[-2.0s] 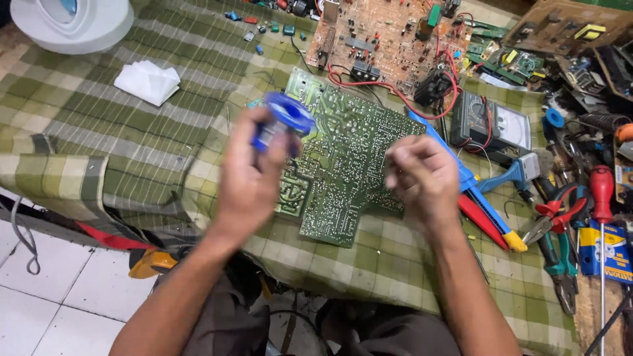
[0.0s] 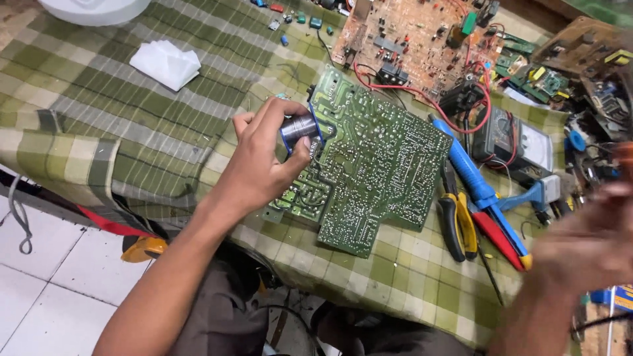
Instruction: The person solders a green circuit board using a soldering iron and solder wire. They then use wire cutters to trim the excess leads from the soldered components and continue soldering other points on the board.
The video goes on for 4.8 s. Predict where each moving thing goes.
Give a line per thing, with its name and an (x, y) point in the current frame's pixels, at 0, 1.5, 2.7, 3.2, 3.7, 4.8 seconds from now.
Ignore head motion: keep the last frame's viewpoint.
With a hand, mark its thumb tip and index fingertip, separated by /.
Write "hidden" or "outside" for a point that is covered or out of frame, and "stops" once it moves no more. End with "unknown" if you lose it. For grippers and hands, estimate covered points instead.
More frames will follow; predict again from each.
blue spool of solder wire: (300, 129) (294, 124) (297, 126) (296, 126) (298, 127) (216, 110)
left hand: (307, 139)/(305, 119) (299, 133)/(302, 114) (301, 135)/(304, 118) (301, 138)/(303, 118) (301, 139)/(304, 119) (223, 120)/(201, 82)

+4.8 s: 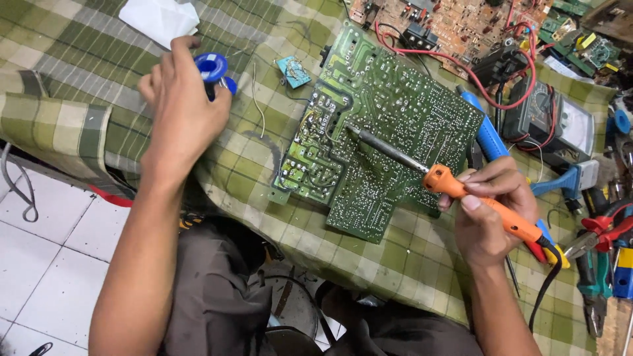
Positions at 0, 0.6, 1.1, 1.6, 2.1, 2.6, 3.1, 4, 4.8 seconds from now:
orange-handled soldering iron: (445, 181) (446, 181) (449, 181) (459, 179) (454, 179) (454, 179) (450, 180) (443, 181) (442, 181)
left hand: (221, 89)/(194, 41) (333, 127)/(319, 108) (337, 129)/(322, 114) (340, 134)/(334, 118) (292, 136)/(321, 122) (328, 145)/(329, 127) (284, 137)/(327, 130) (306, 137)/(325, 120) (286, 135)/(324, 127)
right hand: (470, 198)/(475, 197) (472, 198)/(478, 197) (478, 197)/(483, 197) (488, 196)/(493, 197) (483, 196)/(488, 196) (483, 197)/(489, 196) (478, 198)/(484, 194) (470, 199)/(477, 197) (470, 198)/(477, 196)

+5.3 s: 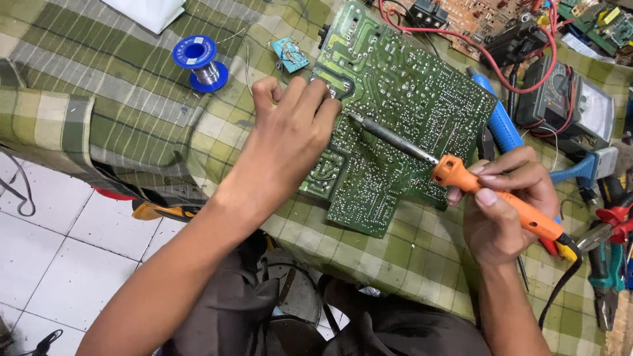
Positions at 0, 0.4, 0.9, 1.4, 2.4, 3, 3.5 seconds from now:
right hand: (485, 193)/(492, 190) (486, 193)/(493, 191) (485, 193)/(492, 191) (477, 194)/(484, 195) (478, 196)/(484, 196) (484, 199)/(492, 199) (475, 201)/(484, 200)

